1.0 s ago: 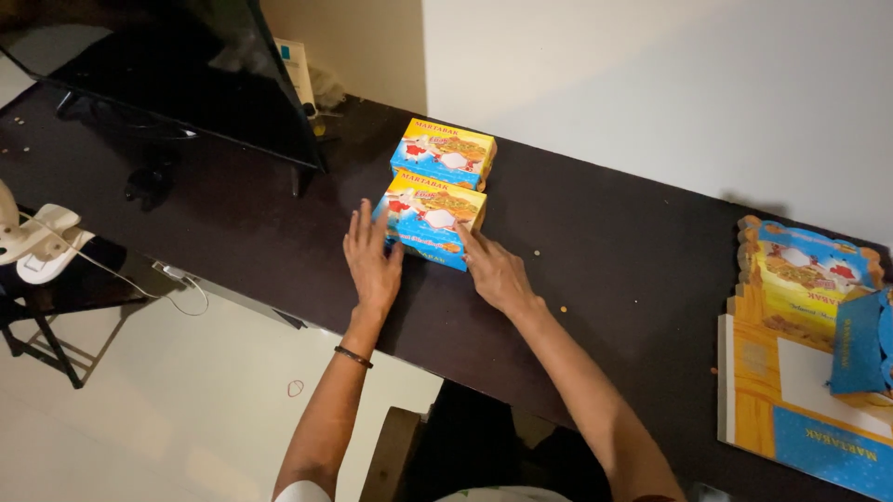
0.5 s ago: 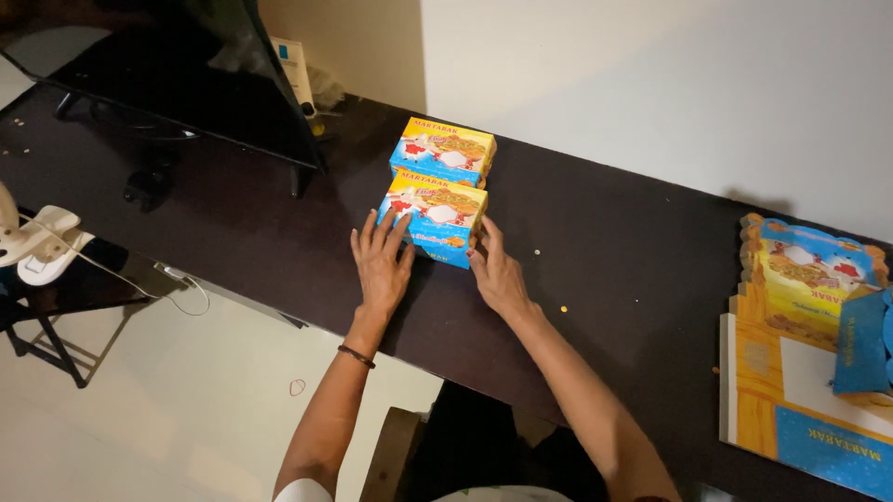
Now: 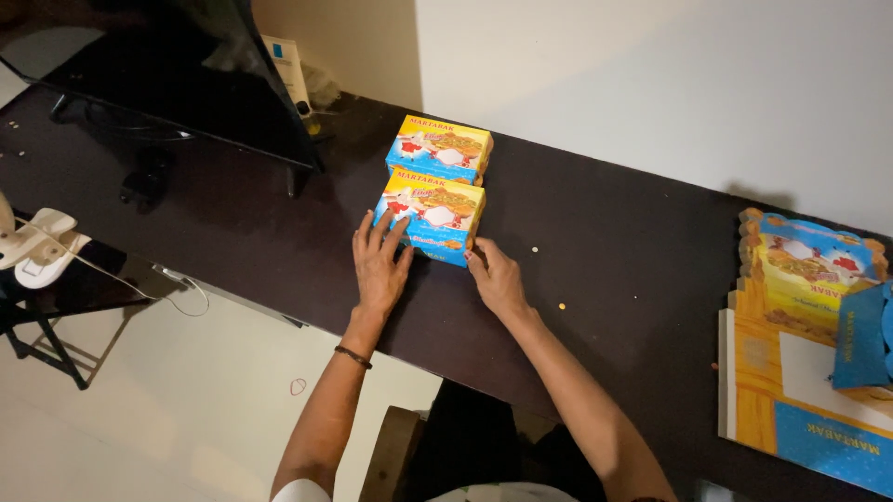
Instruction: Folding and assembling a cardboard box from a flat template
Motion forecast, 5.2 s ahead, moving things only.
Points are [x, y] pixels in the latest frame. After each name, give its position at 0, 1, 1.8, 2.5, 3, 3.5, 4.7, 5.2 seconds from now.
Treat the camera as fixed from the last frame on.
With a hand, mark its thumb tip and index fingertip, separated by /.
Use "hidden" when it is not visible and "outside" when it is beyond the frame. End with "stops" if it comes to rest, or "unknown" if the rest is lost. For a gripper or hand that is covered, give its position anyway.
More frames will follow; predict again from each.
yellow and blue martabak box: [431, 216] [431, 215] [446, 228] [450, 233] stops
left hand: [410, 248]/[408, 219] [410, 248]/[409, 219] [405, 256]/[413, 226] [406, 259]/[418, 230] [410, 265]/[418, 229] [413, 267]/[419, 229] [421, 268]/[425, 232] [439, 255]/[425, 228]
right hand: [468, 255]/[470, 243] [462, 255]/[475, 233] [478, 279]/[493, 249] [468, 278]/[488, 257] [467, 273]/[499, 241] [448, 293]/[471, 247] [471, 281]/[480, 241] [475, 283]/[480, 243]

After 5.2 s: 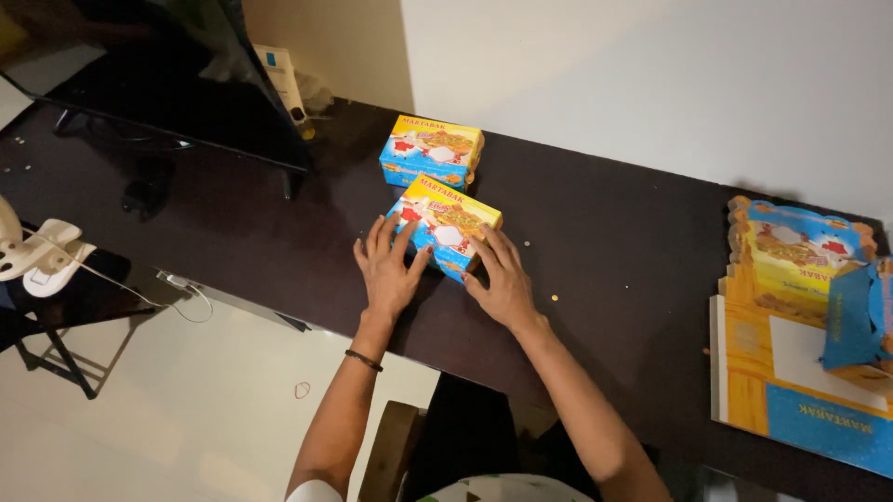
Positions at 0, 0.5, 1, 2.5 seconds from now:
yellow and blue martabak box: [445, 226] [444, 228] [443, 226] [439, 263]
yellow and blue martabak box: [431, 149] [431, 149] [429, 151] [440, 213]
left hand: [431, 251]/[417, 225] [429, 244]/[413, 228] [430, 246]/[416, 228] [380, 231]/[370, 206]
right hand: [467, 278]/[471, 238] [496, 181]/[509, 169] [466, 134]/[489, 141] [492, 192]/[503, 207]

